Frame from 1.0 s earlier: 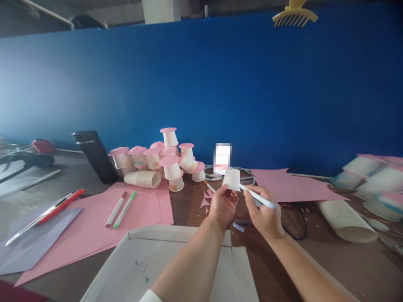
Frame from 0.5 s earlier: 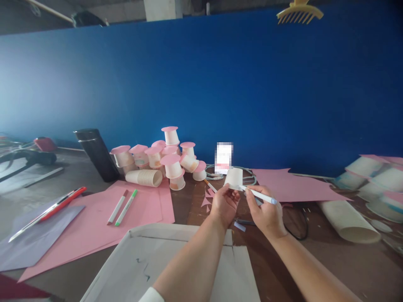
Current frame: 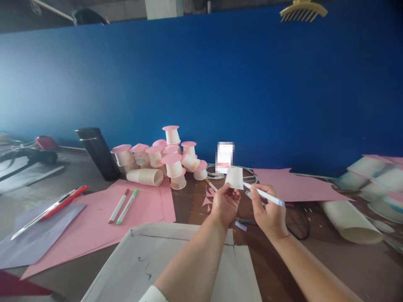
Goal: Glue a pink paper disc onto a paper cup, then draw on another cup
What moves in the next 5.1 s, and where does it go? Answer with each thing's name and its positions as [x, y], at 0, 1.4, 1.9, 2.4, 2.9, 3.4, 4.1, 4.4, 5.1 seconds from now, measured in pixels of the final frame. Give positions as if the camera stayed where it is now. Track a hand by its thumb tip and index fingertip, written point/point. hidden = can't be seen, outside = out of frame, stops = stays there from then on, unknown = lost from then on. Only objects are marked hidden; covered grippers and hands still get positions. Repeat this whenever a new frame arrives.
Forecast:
left hand: [229, 184]/[230, 184] [228, 183]/[229, 184] [227, 183]/[227, 184] [227, 183]/[229, 185] [228, 183]/[229, 183] [230, 183]/[231, 183] [232, 184]/[235, 184] [235, 185]/[237, 185] [239, 186]/[241, 187]

